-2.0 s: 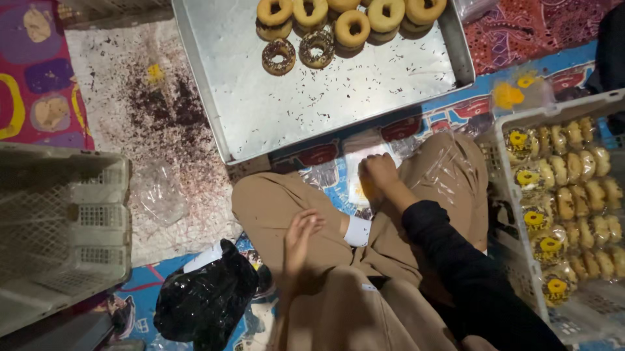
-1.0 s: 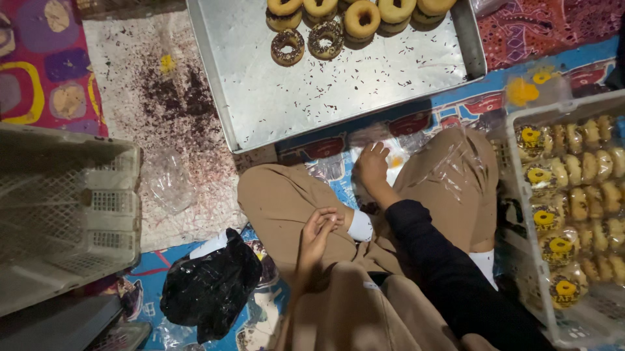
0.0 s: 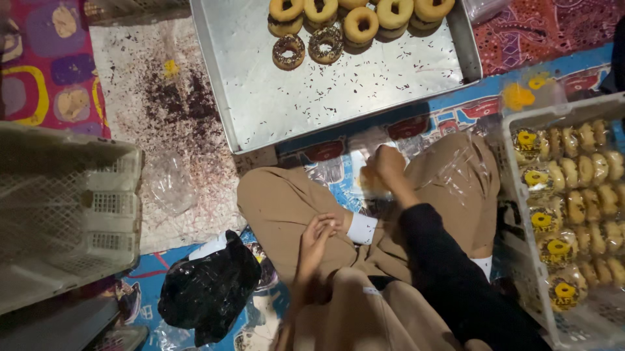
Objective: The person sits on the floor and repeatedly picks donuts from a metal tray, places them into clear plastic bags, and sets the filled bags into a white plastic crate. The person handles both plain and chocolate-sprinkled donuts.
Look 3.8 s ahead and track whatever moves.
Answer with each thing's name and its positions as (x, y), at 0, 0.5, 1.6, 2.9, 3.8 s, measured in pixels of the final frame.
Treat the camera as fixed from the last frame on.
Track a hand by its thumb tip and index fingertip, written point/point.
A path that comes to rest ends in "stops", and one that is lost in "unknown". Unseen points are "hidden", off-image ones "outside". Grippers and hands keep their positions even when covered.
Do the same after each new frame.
clear bag with yellow logo: (371, 175) (366, 188) (363, 181) (372, 180) (366, 177)
left hand: (331, 223)/(333, 216) (359, 173)/(355, 174) (348, 160)/(355, 164) (357, 163)/(358, 160) (348, 169)/(343, 159)
right hand: (373, 159)/(380, 156) (380, 164)/(380, 145) (374, 168)/(377, 158) (389, 159)/(391, 157) (382, 145)/(384, 142)

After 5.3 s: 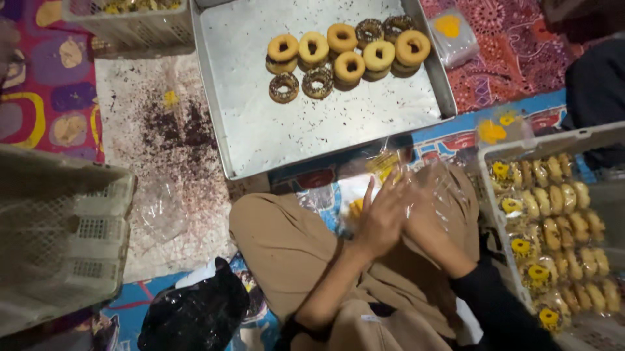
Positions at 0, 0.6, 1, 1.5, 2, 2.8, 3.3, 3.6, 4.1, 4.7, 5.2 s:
golden donut: (349, 66) (352, 66) (336, 171) (344, 206) (365, 225) (293, 233) (316, 188) (306, 189) stops
pale yellow donut: (378, 55) (378, 55) (378, 55) (378, 55) (378, 55) (378, 55) (378, 55) (378, 55) (378, 55) (336, 174) (343, 193)
clear bag with yellow logo: (385, 170) (261, 155) (318, 165) (340, 209) (368, 230) (294, 236) (317, 189) (306, 191) stops
clear bag with yellow logo: hidden hidden hidden hidden hidden hidden hidden (367, 218) (281, 166) (296, 159) (341, 206)
left hand: (399, 213)/(407, 196) (236, 154)/(250, 146) (288, 157)/(300, 149) (302, 195)/(286, 179) (359, 231)/(350, 220) (278, 235)/(276, 240) (329, 189)/(321, 184) (370, 194)/(373, 201) (250, 163)/(260, 159) (276, 157)/(285, 148) (317, 186)/(288, 170)
right hand: (386, 199)/(385, 174) (345, 74)/(341, 56) (328, 187)/(363, 146) (338, 220)/(330, 184) (368, 239)/(369, 229) (314, 235)/(315, 239) (366, 195)/(366, 195) (375, 219)/(365, 207) (344, 130)/(339, 130) (338, 196)/(370, 150) (339, 200)/(349, 167)

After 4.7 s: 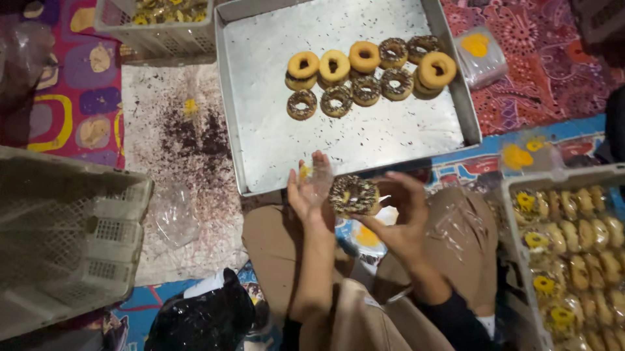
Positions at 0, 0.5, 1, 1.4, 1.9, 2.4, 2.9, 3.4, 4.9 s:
pale yellow donut: (353, 196) (357, 210) (386, 257) (345, 281) (299, 247) (321, 207) stops
large golden donut: (436, 69) (436, 69) (436, 69) (436, 69) (436, 69) (436, 69) (436, 69) (436, 69) (346, 216)
clear bag with yellow logo: (313, 177) (351, 216) (389, 263) (345, 279) (301, 250) (322, 210) stops
clear bag with yellow logo: hidden hidden hidden hidden hidden hidden (387, 253) (382, 203) (324, 195)
left hand: (293, 171)/(301, 163) (332, 205)/(304, 187) (372, 275)/(371, 269) (314, 265)/(315, 257) (284, 245)/(280, 251) (321, 203)/(312, 205) (383, 243)/(379, 244) (401, 226)/(406, 219) (329, 208)/(353, 177)
right hand: (353, 216)/(388, 173) (355, 222)/(367, 191) (383, 276)/(380, 262) (405, 244)/(401, 225) (317, 242)/(321, 254) (385, 223)/(384, 223) (404, 261)/(397, 253) (402, 242)/(393, 229) (358, 233)/(395, 180)

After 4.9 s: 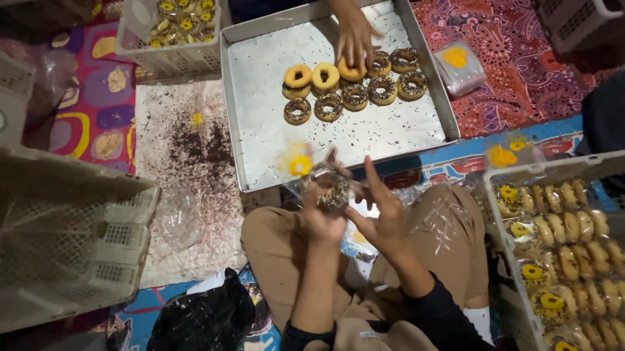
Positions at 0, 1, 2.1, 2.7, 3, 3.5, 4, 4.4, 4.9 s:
large golden donut: (329, 190) (365, 255) (304, 247) (302, 243) (307, 208) (316, 200) stops
chocolate-sprinkled donut: (328, 107) (328, 107) (328, 107) (328, 107) (328, 107) (328, 107) (328, 107) (328, 107) (319, 120)
clear bag with yellow logo: (310, 174) (366, 258) (303, 245) (302, 247) (308, 211) (317, 202) stops
clear bag with yellow logo: hidden hidden hidden hidden hidden (377, 230) (356, 193) (346, 156) (255, 170)
left hand: (312, 181)/(335, 156) (355, 220)/(349, 207) (296, 217)/(299, 212) (289, 247)/(288, 251) (307, 205)/(297, 209) (377, 210)/(379, 215) (379, 206)/(384, 198) (315, 187)/(292, 168) (234, 167)/(240, 158)
right hand: (341, 204)/(369, 152) (376, 220)/(355, 181) (398, 227)/(391, 209) (361, 227)/(361, 228) (380, 221)/(379, 219) (392, 219)/(389, 209) (375, 227)/(366, 220) (324, 194)/(332, 165) (317, 136)/(322, 100)

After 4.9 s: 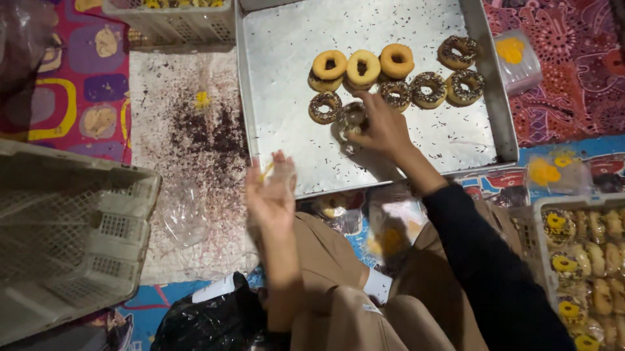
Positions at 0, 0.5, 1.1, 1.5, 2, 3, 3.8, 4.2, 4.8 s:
large golden donut: (332, 205) (332, 205) (332, 205) (332, 205) (345, 204) (372, 203) (335, 210) (362, 214) outside
chocolate-sprinkled donut: (353, 120) (345, 206) (413, 301) (400, 271) (320, 229) (436, 259) (597, 232) (589, 227) (589, 227)
clear bag with yellow logo: (333, 207) (333, 207) (333, 207) (333, 207) (346, 206) (372, 203) (336, 212) (362, 214) outside
clear bag with yellow logo: (275, 174) (333, 197) (409, 283) (395, 262) (319, 225) (434, 259) (598, 230) (591, 225) (591, 225)
left hand: (252, 169)/(259, 159) (330, 204)/(315, 172) (394, 275)/(393, 264) (398, 310)/(401, 299) (302, 221)/(303, 217) (372, 211)/(366, 202) (337, 225)/(335, 212) (367, 230)/(361, 198) (440, 244)/(456, 236)
right hand: (347, 138)/(358, 97) (352, 230)/(377, 176) (444, 268)/(447, 232) (415, 285)/(413, 277) (341, 223)/(338, 223) (423, 272)/(453, 238) outside (591, 282)/outside (602, 280)/outside

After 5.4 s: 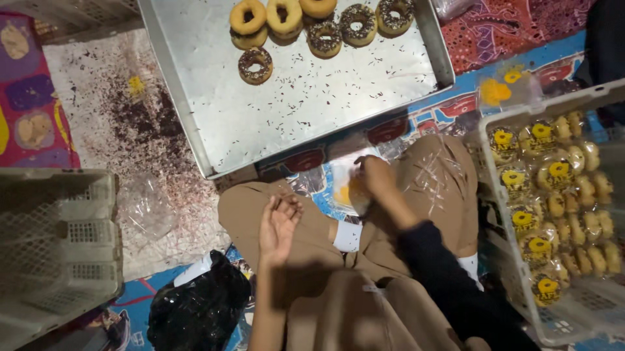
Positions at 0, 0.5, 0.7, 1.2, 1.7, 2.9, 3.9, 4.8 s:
chocolate-sprinkled donut: (324, 39) (324, 39) (324, 39) (324, 39) (324, 39) (313, 43) (326, 228) (278, 225)
clear bag with yellow logo: hidden hidden hidden (351, 195) (375, 210) (220, 136) (321, 245) (273, 238)
left hand: (270, 202)/(283, 197) (348, 203)/(335, 180) (349, 204)/(335, 177) (343, 177)/(342, 157) (345, 168)/(355, 178) (194, 144)/(205, 129) (292, 188)/(297, 179) (258, 204)/(260, 201)
right hand: (368, 173)/(366, 164) (355, 168)/(357, 161) (352, 163)/(353, 162) (363, 185)/(364, 183) (388, 178)/(387, 171) (306, 65)/(313, 6) (331, 230)/(303, 200) (348, 192)/(343, 174)

